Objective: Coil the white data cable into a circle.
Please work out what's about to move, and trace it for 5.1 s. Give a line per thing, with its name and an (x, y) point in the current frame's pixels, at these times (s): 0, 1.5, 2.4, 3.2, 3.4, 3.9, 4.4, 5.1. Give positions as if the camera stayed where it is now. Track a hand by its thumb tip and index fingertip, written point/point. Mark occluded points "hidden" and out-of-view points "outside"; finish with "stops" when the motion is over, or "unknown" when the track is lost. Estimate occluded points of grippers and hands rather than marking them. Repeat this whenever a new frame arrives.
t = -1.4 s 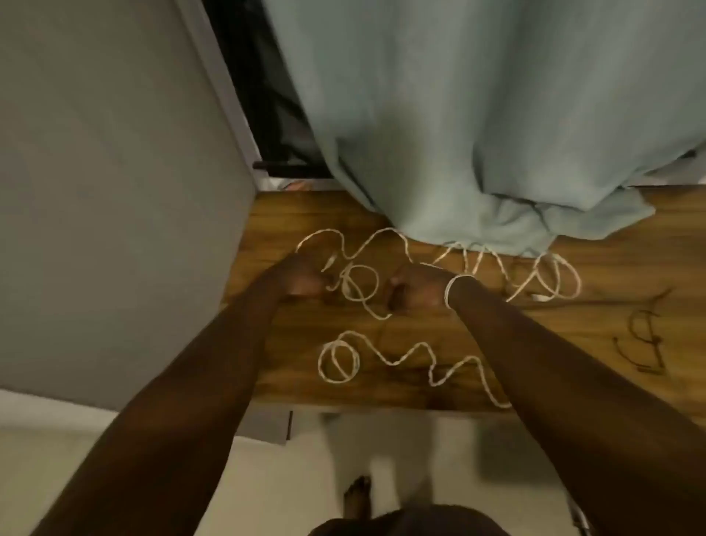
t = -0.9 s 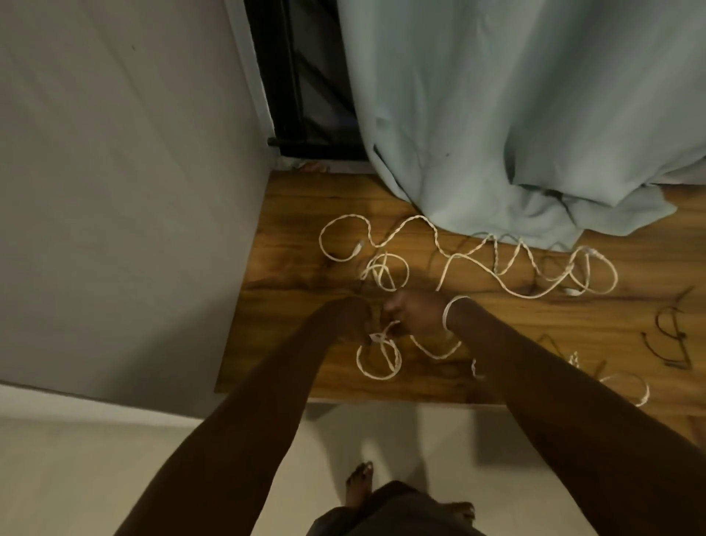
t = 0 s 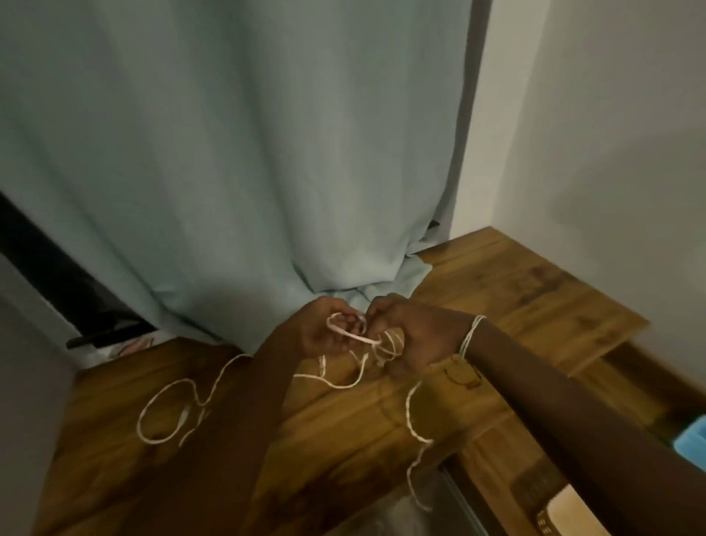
white data cable: (384, 348) (404, 230) (445, 102) (429, 112) (403, 116) (403, 154) (379, 129) (403, 144)
left hand: (356, 316)/(361, 324) (371, 102)/(380, 91) (395, 143)/(415, 161) (395, 144)/(408, 167) (378, 77)/(390, 98) (399, 140)/(400, 163) (362, 73)/(384, 88) (394, 112)/(397, 140)
right hand: (383, 370)/(365, 347) (376, 227)/(371, 238) (429, 105)/(424, 110) (419, 117)/(418, 121) (409, 120)/(397, 141) (399, 144)/(414, 146) (389, 205)/(376, 199) (422, 117)/(427, 124)

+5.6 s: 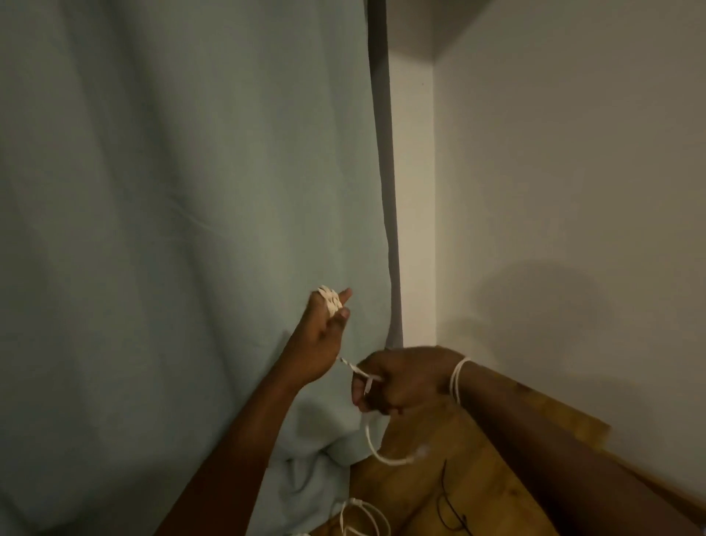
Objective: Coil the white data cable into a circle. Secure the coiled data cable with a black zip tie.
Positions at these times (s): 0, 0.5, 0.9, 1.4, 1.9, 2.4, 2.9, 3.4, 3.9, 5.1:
white data cable: (333, 309) (361, 342) (336, 335) (304, 322) (339, 342) (340, 320) (343, 332) (388, 360) (383, 401) (366, 377)
black zip tie: (446, 503) (446, 503) (446, 503) (446, 503) (446, 503) (446, 503) (446, 503) (446, 503) (463, 514) (406, 423)
left hand: (346, 307)/(348, 303) (367, 332)/(366, 352) (327, 299)/(351, 296) (323, 321)/(320, 297) (326, 315)/(341, 337) (325, 295)/(345, 322) (320, 317)/(341, 329) (375, 347)/(392, 355) (363, 384)/(370, 393) (341, 364)/(349, 365)
right hand: (364, 407)/(355, 406) (379, 313)/(382, 308) (346, 369)/(344, 318) (345, 382)/(317, 357) (365, 294)/(356, 294) (360, 291)/(339, 297) (349, 300)/(345, 313) (396, 335)/(391, 353) (430, 473)/(445, 473) (377, 398)/(378, 406)

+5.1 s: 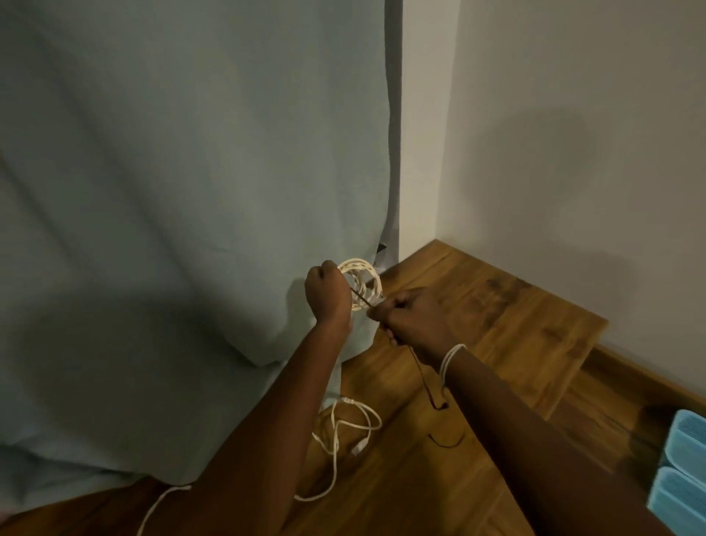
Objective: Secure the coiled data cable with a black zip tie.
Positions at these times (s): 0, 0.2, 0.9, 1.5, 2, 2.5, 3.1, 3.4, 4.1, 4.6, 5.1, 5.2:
white data cable: (359, 284) (363, 279) (358, 265) (357, 275) (357, 286) (352, 283) stops
black zip tie: (410, 348) (399, 335) (373, 326) (349, 249) (340, 241) (340, 261) stops
left hand: (328, 269)/(338, 270) (333, 265)/(340, 266) (334, 259)/(342, 257) (328, 239)/(331, 242) (339, 232)/(339, 234) (341, 214)/(340, 210) (333, 213)/(332, 207) (332, 212)/(330, 210) (337, 214)/(335, 211) (336, 210)/(338, 209) stops
right hand: (372, 310)/(373, 319) (370, 289)/(368, 298) (355, 270)/(347, 267) (360, 228)/(354, 211) (356, 210)/(351, 211) (359, 208)/(349, 203) (346, 209)/(338, 208) (350, 208)/(344, 206) (350, 209)/(342, 209) (354, 205)/(340, 201) (353, 203)/(347, 202) (354, 204)/(348, 202)

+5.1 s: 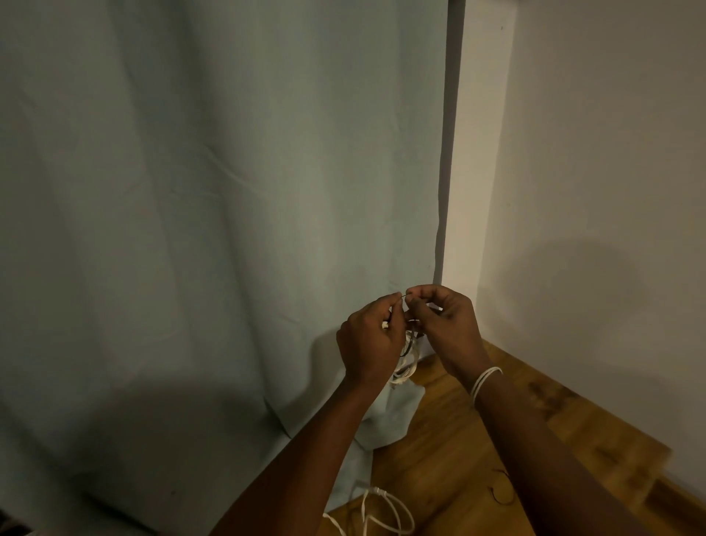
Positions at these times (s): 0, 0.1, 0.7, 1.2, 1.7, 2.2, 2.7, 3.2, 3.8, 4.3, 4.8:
white data cable: (405, 360) (405, 361) (405, 360) (402, 358) (406, 360) (405, 359) (405, 368) (397, 368) (393, 362) (385, 350) (392, 351)
black zip tie: (411, 345) (412, 345) (415, 346) (414, 345) (416, 347) (415, 344) (419, 344) (415, 328) (427, 307) (412, 326) (415, 324)
left hand: (400, 298)/(399, 296) (400, 299)/(398, 296) (402, 302)/(399, 295) (396, 300)/(393, 294) (401, 301)/(400, 301) (400, 299)/(399, 298) (404, 304)/(405, 292) (403, 305)/(403, 309) (399, 333)/(398, 336) (391, 333)/(390, 332) (398, 339)/(395, 336)
right hand: (411, 296)/(405, 294) (412, 297)/(407, 294) (411, 303)/(408, 293) (416, 297)/(411, 294) (413, 296)/(404, 298) (412, 296)/(402, 294) (412, 296)/(405, 300) (435, 281)/(426, 293) (480, 240)/(470, 258) (418, 317)/(446, 327) (419, 306)/(452, 324)

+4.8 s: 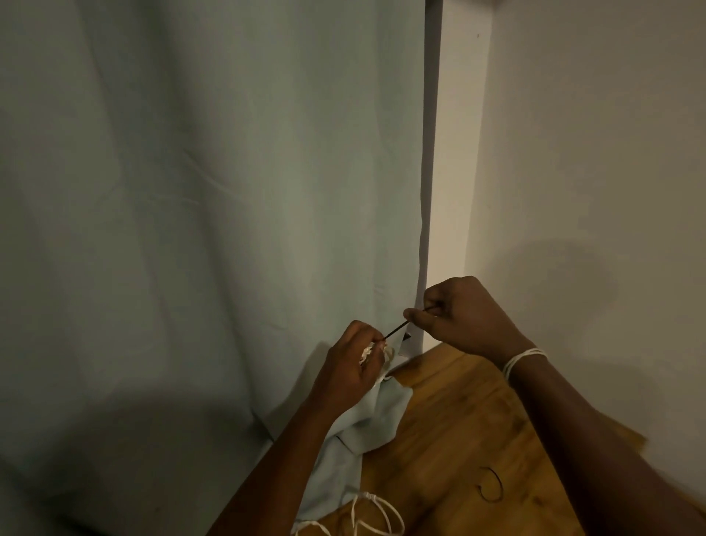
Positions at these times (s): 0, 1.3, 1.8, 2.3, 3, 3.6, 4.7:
white data cable: (377, 355) (369, 340) (382, 347) (384, 354) (372, 375) (367, 341) (393, 366)
black zip tie: (399, 327) (392, 335) (382, 360) (379, 354) (383, 327) (363, 322) (385, 333)
left hand: (384, 342)/(380, 339) (364, 323)/(363, 309) (384, 328)/(384, 309) (384, 327)/(394, 306) (377, 340)/(384, 324) (364, 321)/(367, 309) (390, 336)/(380, 321)
right hand: (403, 309)/(435, 326) (421, 298)/(422, 314) (386, 338)/(369, 341) (395, 337)/(374, 342) (394, 309)/(386, 302) (368, 343)/(361, 345) (390, 348)/(374, 350)

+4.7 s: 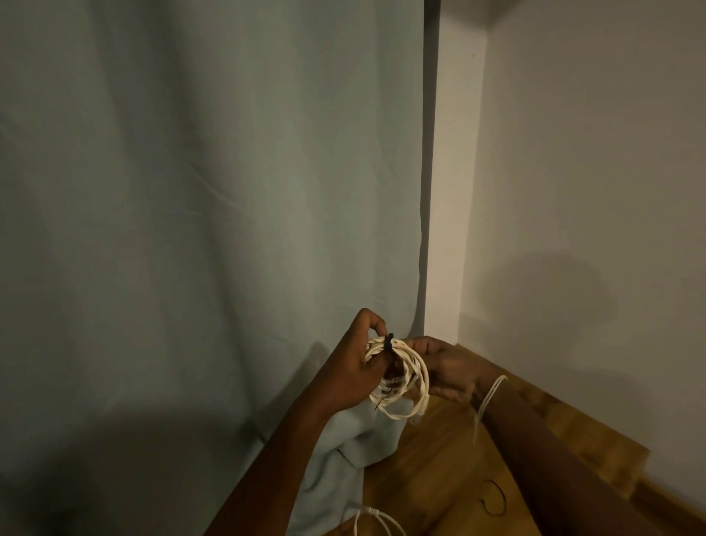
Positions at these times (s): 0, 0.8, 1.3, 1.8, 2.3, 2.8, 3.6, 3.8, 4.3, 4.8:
white data cable: (397, 378) (387, 373) (380, 362) (371, 359) (378, 358) (385, 358) (391, 353) (395, 352) (400, 354) (404, 354)
black zip tie: (389, 345) (391, 334) (387, 329) (380, 325) (385, 323) (389, 322) (396, 316) (399, 315) (404, 319) (407, 318)
left hand: (395, 348)/(384, 332) (390, 339)/(384, 328) (387, 336)/(382, 320) (379, 335)/(374, 318) (385, 334)/(378, 319) (391, 332)/(383, 318) (395, 327)/(386, 313) (398, 326)/(389, 312) (404, 328)/(396, 312) (408, 327)/(397, 311)
right hand: (395, 360)/(378, 361) (416, 335)/(407, 323) (395, 331)/(399, 331) (390, 331)/(391, 329) (395, 327)/(390, 325) (394, 321)/(390, 321) (402, 324)/(400, 323) (404, 319)/(401, 320) (411, 318)/(404, 314) (418, 320)/(415, 321)

